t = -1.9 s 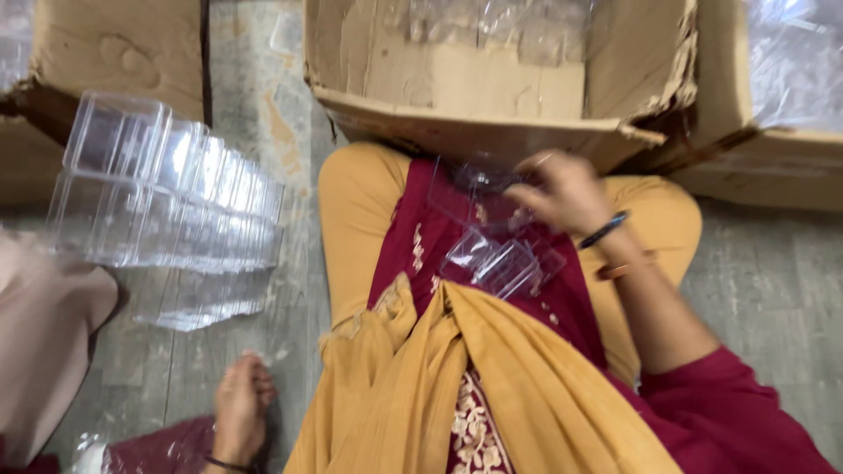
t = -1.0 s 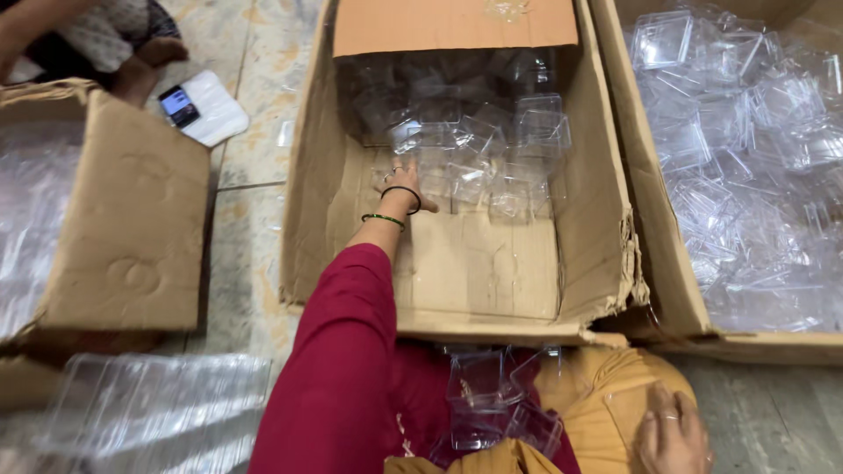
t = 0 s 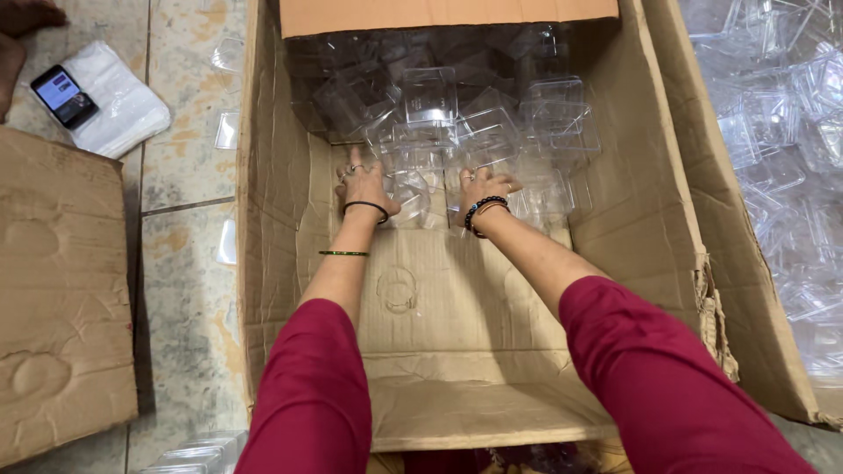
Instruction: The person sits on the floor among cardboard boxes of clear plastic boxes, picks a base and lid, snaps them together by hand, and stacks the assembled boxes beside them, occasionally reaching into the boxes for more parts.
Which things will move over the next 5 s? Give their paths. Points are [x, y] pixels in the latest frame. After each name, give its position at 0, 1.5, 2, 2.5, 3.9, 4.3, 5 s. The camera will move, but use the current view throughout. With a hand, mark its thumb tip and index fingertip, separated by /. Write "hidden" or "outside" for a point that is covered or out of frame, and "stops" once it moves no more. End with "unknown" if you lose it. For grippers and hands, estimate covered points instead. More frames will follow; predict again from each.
left hand: [395, 208]/[380, 164] outside outside outside outside outside outside
right hand: [457, 217]/[469, 168] outside/[666, 457] [638, 469]/[691, 418] outside outside outside outside

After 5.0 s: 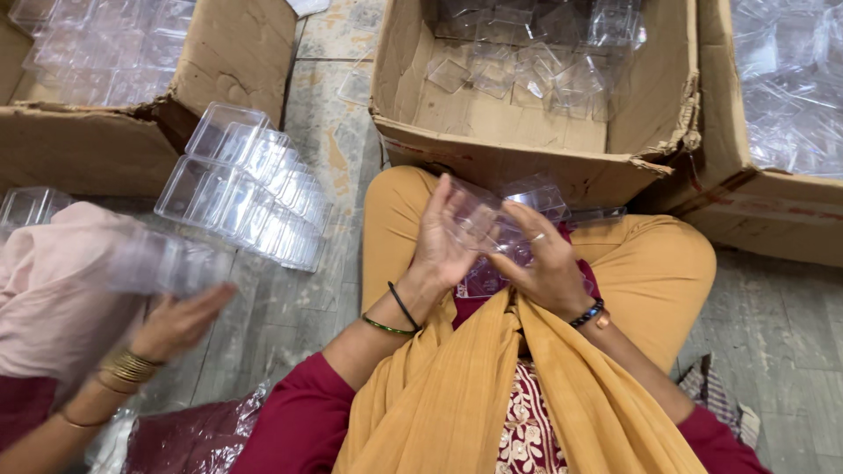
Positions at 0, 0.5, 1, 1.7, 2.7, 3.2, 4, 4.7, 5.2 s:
clear plastic lid: [474, 221] [482, 237] [283, 317] [287, 289] stops
clear plastic box base: [493, 230] [493, 246] [285, 321] [288, 292] stops
clear plastic lid: hidden hidden hidden hidden [479, 232] [434, 214] [502, 189] [478, 198] [479, 198]
clear plastic box base: hidden hidden hidden hidden [594, 209] [575, 215] [522, 210] [514, 213] [509, 226]
left hand: [444, 181]/[470, 192] [452, 196]/[457, 198] [288, 305]/[291, 305] [365, 317]/[356, 311] [461, 246]/[434, 210] [390, 190]/[422, 184] [476, 192]/[491, 157] [440, 185]/[473, 159] [472, 217]/[480, 162]
right hand: [491, 257]/[508, 203] [499, 267]/[509, 220] [505, 255]/[512, 213] [552, 242]/[557, 219] [503, 235]/[518, 211] [585, 225]/[589, 204] [522, 226]/[529, 185] [526, 228]/[529, 202] [497, 260]/[517, 194]

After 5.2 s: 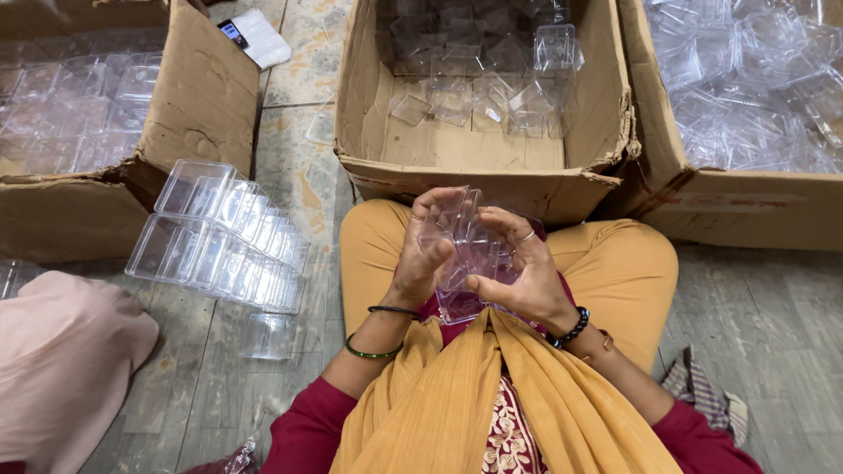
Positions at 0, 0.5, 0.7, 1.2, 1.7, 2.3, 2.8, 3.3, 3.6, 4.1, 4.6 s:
clear plastic lid: [448, 226] [451, 237] [455, 240] [451, 231] [463, 245] [443, 242] [361, 314] [266, 339] [269, 325] [266, 331] [266, 331]
clear plastic box base: [479, 250] [493, 261] [497, 262] [469, 255] [481, 263] [454, 258] [364, 319] [269, 342] [272, 329] stops
clear plastic lid: hidden hidden hidden hidden hidden hidden hidden [439, 265] [439, 265] [429, 253] [457, 260]
left hand: [443, 246]/[446, 191] [467, 283]/[450, 215] [470, 287]/[454, 216] [450, 247]/[443, 202] [456, 252]/[456, 206] [441, 229]/[426, 203] [342, 320]/[341, 307] [248, 330]/[258, 345] [245, 323]/[268, 324] [346, 308]/[340, 305] [413, 242]/[448, 215]
right hand: [473, 283]/[484, 218] [479, 302]/[487, 236] [482, 304]/[489, 238] [477, 301]/[475, 233] [492, 289]/[488, 226] [476, 279]/[474, 236] [460, 283]/[463, 242] [520, 241]/[530, 214] [524, 238]/[531, 219] [444, 237]/[434, 229] [508, 224]/[510, 210]

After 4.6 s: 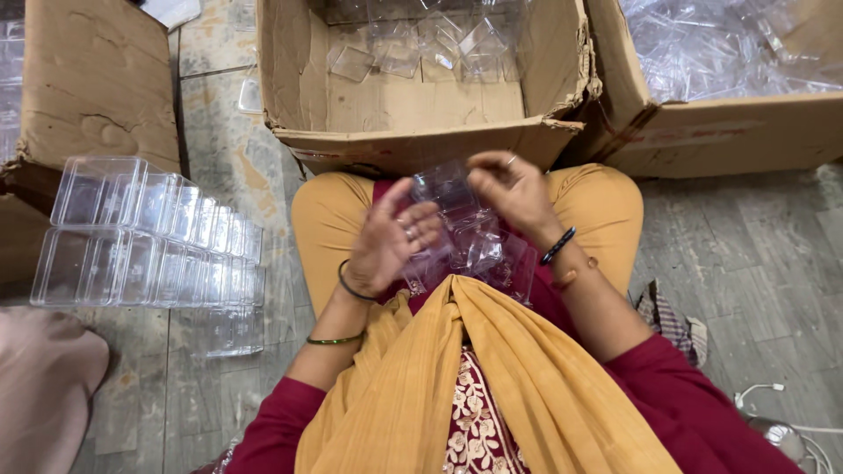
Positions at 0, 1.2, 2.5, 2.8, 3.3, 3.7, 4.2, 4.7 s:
clear plastic lid: [421, 234] [418, 201] [427, 236] [402, 220] [375, 230] [187, 353] [218, 330] [218, 330]
clear plastic box base: [448, 184] [459, 213] [450, 236] [423, 235] [392, 237] [193, 354] [222, 332] [222, 332]
left hand: [372, 219]/[408, 181] [410, 219]/[406, 162] [451, 264]/[410, 179] [420, 228]/[391, 177] [378, 246]/[356, 227] [189, 350]/[200, 352] [199, 341]/[176, 380] [372, 276]/[342, 217]
right hand: [472, 183]/[473, 168] [451, 247]/[464, 185] [468, 275]/[459, 213] [449, 257]/[435, 200] [416, 270]/[410, 222] [441, 214]/[445, 180] [465, 204]/[468, 183] [459, 178]/[457, 169]

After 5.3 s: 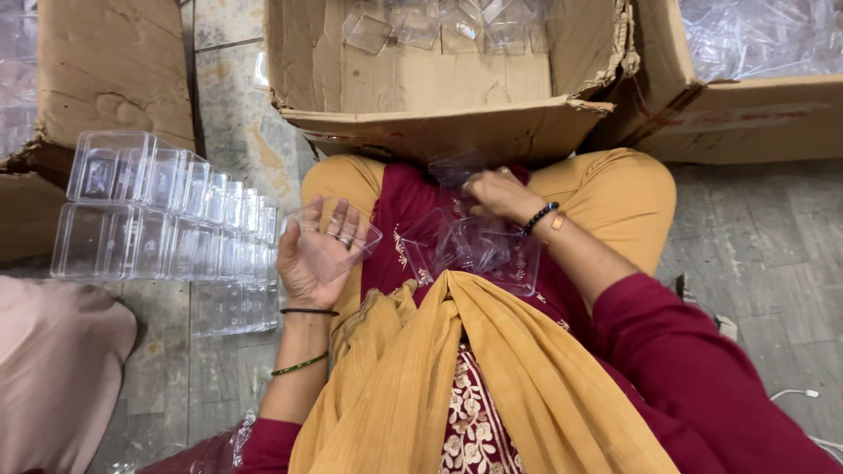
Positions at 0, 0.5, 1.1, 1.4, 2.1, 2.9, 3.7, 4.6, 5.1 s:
clear plastic lid: [336, 237] [413, 212] [411, 211] [413, 203] [417, 241] [216, 306] [189, 314] stops
clear plastic box base: [456, 175] [455, 184] [454, 222] [444, 215] [431, 244] [223, 308] [197, 315] stops
clear plastic lid: hidden hidden hidden hidden hidden hidden [473, 179] [407, 192] [403, 175]
clear plastic box base: hidden hidden hidden hidden hidden hidden hidden [516, 199] [448, 197]
left hand: [292, 225]/[320, 198] [374, 200]/[405, 161] [430, 254]/[415, 180] [426, 237]/[412, 172] [413, 237]/[419, 222] [188, 302]/[174, 333] [388, 214]/[379, 200] [384, 190]/[378, 190] [378, 221]/[382, 128]
right hand: [474, 211]/[468, 196] [465, 196]/[461, 155] [440, 262]/[448, 186] [437, 269]/[442, 191] [434, 291]/[414, 225] [490, 189]/[503, 134] [489, 191]/[504, 174] [511, 226]/[543, 170] [428, 255]/[449, 173]

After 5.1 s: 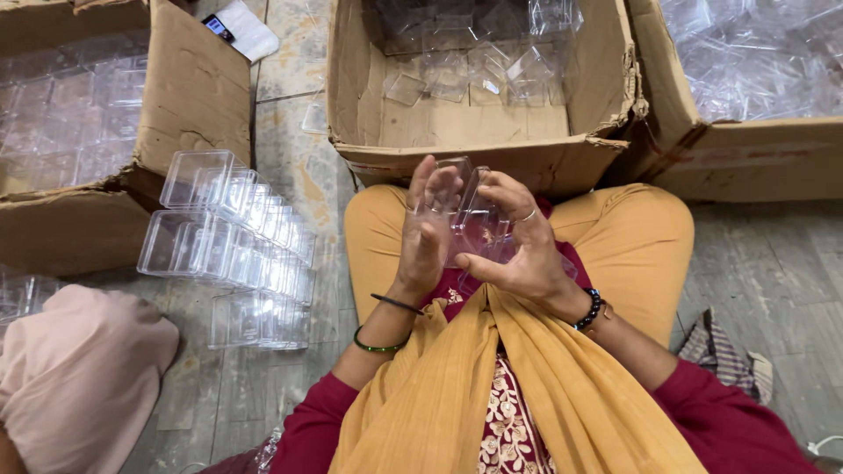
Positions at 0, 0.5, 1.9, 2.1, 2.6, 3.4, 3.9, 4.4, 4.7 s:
clear plastic lid: [440, 198] [457, 207] [433, 211] [439, 201] [214, 343] [220, 317] stops
clear plastic box base: [479, 217] [483, 225] [446, 226] [452, 210] [224, 342] [227, 319] stops
clear plastic box base: hidden hidden hidden hidden hidden [481, 204] [552, 182] [626, 230] [502, 223]
clear plastic lid: hidden hidden hidden hidden hidden [494, 277] [508, 268] [497, 240] [458, 238]
left hand: [423, 227]/[426, 156] [461, 248]/[452, 180] [433, 202]/[418, 177] [442, 220]/[430, 199] [220, 344]/[221, 342] [302, 304]/[273, 290] [517, 272]/[503, 243] [497, 240]/[480, 243] [458, 231]/[456, 226]
right hand: [464, 263]/[484, 190] [471, 272]/[486, 192] [474, 251]/[467, 207] [460, 254]/[459, 208] [448, 256]/[445, 209] [503, 224]/[502, 196] [574, 198]/[581, 172] [592, 251]/[636, 212] [484, 261]/[502, 201]

